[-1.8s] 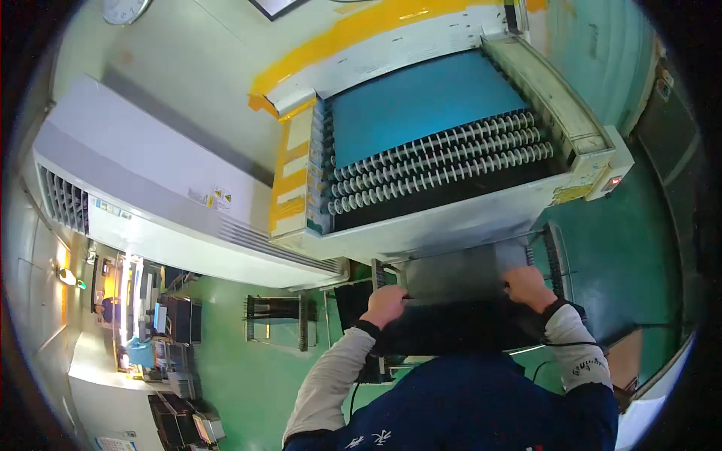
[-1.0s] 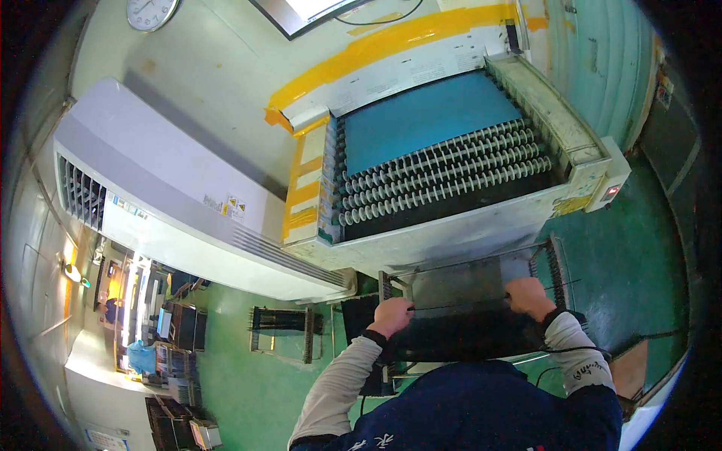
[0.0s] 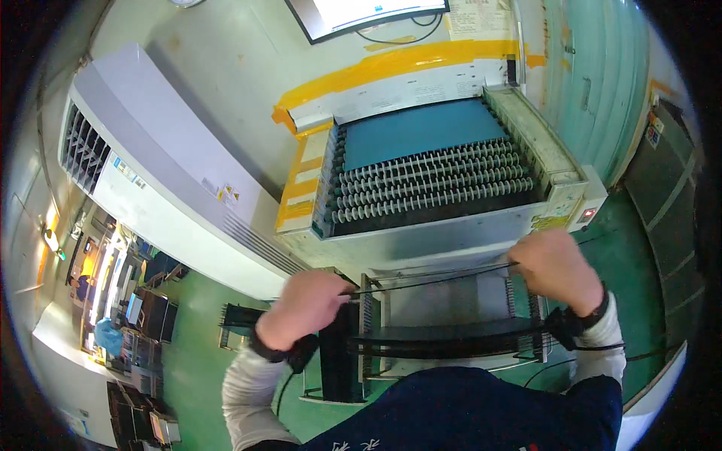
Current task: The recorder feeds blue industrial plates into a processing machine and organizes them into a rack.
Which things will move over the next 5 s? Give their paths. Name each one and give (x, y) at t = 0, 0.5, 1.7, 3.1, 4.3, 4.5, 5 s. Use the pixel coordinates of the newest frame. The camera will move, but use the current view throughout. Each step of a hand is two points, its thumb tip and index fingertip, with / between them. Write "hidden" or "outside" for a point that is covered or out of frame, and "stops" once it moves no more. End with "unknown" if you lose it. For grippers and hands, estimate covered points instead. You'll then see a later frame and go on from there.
blue rectangular plate: (434, 281) (435, 196) (434, 194) (439, 180) (437, 194) stops
left hand: (342, 298)/(347, 288) (347, 250)/(361, 228) (373, 278)/(383, 247) (383, 279)/(382, 253) (402, 343)/(396, 333) stops
right hand: (523, 268)/(522, 265) (501, 221)/(493, 212) (489, 247)/(474, 225) (479, 232)/(465, 211) (462, 339)/(468, 335) (464, 339)/(471, 330) (464, 332)/(471, 314)

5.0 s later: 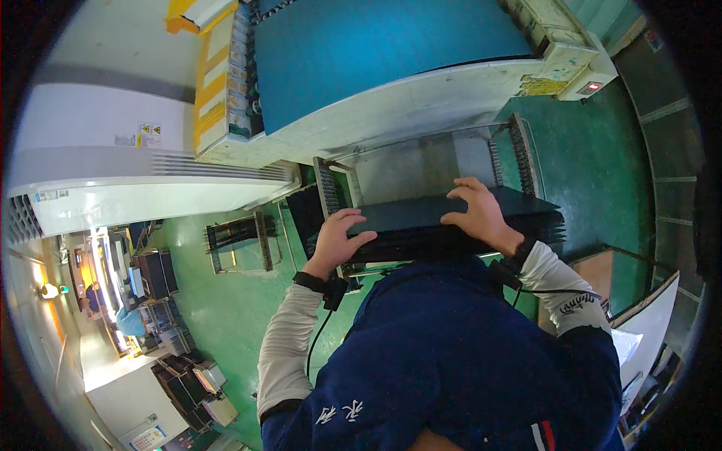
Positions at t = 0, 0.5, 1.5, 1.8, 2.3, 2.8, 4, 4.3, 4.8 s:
blue rectangular plate: (429, 212) (424, 213) (425, 204) (419, 196) (409, 194) stops
left hand: (372, 237)/(362, 220) (367, 222)/(363, 215) (364, 211)/(359, 208) (366, 207)/(358, 203) (367, 202)/(358, 199) stops
right hand: (446, 220)/(453, 196) (440, 208)/(444, 187) (446, 202)/(445, 199) (441, 197)/(444, 192) (435, 193)/(442, 182) stops

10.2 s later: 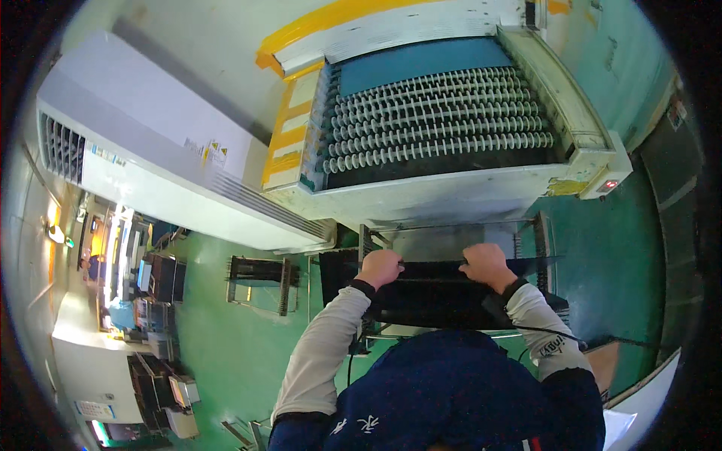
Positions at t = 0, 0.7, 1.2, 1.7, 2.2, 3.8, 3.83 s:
blue rectangular plate: (440, 269) (427, 288) (405, 291) (393, 285) (394, 238) (386, 122) (386, 122)
left hand: (402, 269)/(396, 264) (402, 277)/(403, 273) (422, 285)/(416, 274) (423, 301)/(406, 295) (421, 302)/(406, 299) stops
right hand: (462, 270)/(471, 262) (467, 277)/(474, 270) (461, 269)/(465, 261) (460, 259)/(464, 248) (520, 211)/(523, 192) (459, 152)/(452, 156) (459, 153)/(451, 159)

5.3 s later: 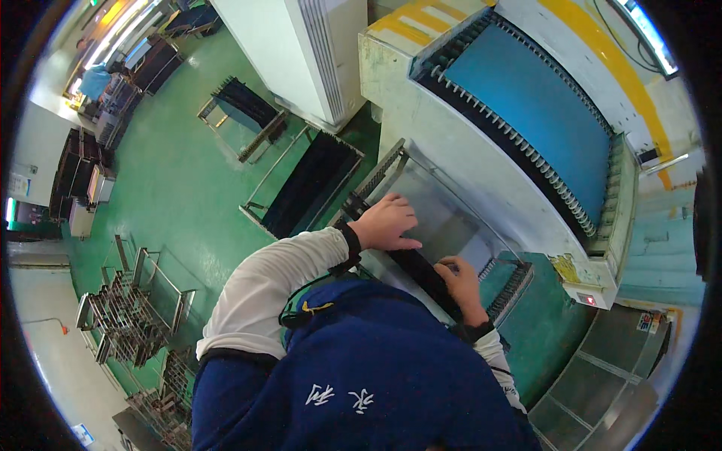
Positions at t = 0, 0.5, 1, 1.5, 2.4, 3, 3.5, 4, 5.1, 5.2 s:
blue rectangular plate: (423, 262) (433, 242) (428, 245) (428, 238) stops
left hand: (417, 247)/(411, 227) (419, 240)/(428, 218) (416, 239)/(416, 227) (418, 239)/(416, 227) (419, 237)/(418, 224) stops
right hand: (437, 267)/(442, 263) (455, 252)/(461, 245) (445, 263)/(452, 260) (444, 259)/(451, 254) stops

